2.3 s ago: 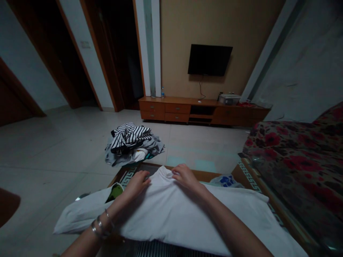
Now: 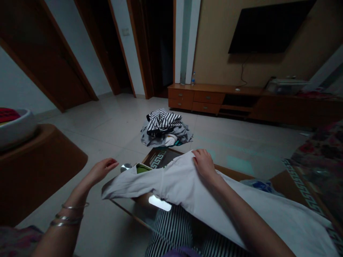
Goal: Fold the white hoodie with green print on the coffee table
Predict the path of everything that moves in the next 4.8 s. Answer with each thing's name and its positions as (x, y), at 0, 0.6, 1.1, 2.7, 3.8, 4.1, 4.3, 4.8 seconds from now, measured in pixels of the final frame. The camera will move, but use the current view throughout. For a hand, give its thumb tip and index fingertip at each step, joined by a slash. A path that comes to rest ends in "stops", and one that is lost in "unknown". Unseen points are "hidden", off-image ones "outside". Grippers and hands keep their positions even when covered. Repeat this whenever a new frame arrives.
white hoodie with green print: (196, 191) (204, 190) (203, 187) (198, 186) (206, 193) (207, 190) (209, 187) (199, 186)
left hand: (120, 165)/(118, 166) (118, 203)/(123, 195) (114, 201)/(124, 200) (122, 197)/(127, 198) (118, 195)/(121, 197) (115, 177)/(111, 184) (110, 193)/(111, 190) (105, 194)/(104, 193)
right hand: (193, 159)/(191, 155) (159, 184)/(158, 185) (129, 205)/(126, 190) (139, 206)/(139, 200) (165, 176)/(161, 176) (165, 173)/(165, 172) (160, 173)/(161, 172) (136, 192)/(137, 192)

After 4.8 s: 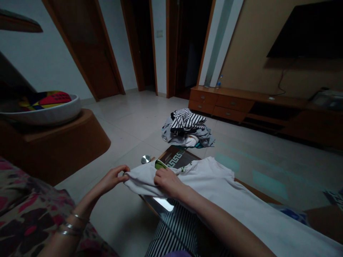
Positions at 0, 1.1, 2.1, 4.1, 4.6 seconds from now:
white hoodie with green print: (222, 194) (223, 195) (221, 196) (212, 200) (213, 195)
left hand: (130, 177)/(128, 176) (128, 173)/(124, 177) (151, 160)/(147, 163) (129, 172)/(129, 169) (137, 166)/(130, 167)
right hand: (156, 182)/(157, 182) (161, 153)/(160, 153) (156, 165)/(154, 157) (200, 151)/(200, 155) (210, 152)/(212, 153)

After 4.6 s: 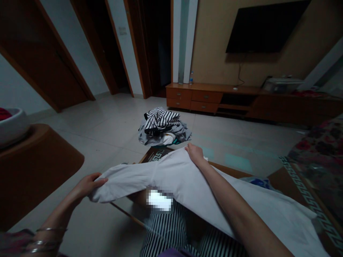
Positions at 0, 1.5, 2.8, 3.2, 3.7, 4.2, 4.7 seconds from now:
white hoodie with green print: (193, 187) (233, 209) (219, 196) (214, 191) (217, 201) (216, 199) (219, 197)
left hand: (110, 179)/(103, 182) (201, 170)/(199, 167) (216, 188)/(221, 179) (209, 166)/(211, 161) (206, 170)/(208, 165) (206, 163)/(209, 165) (207, 157)/(206, 156)
right hand: (186, 147)/(189, 148) (158, 197)/(152, 189) (341, 254)/(342, 252) (288, 206)/(284, 195) (302, 213)/(292, 199) (308, 213)/(301, 198) (331, 229)/outside

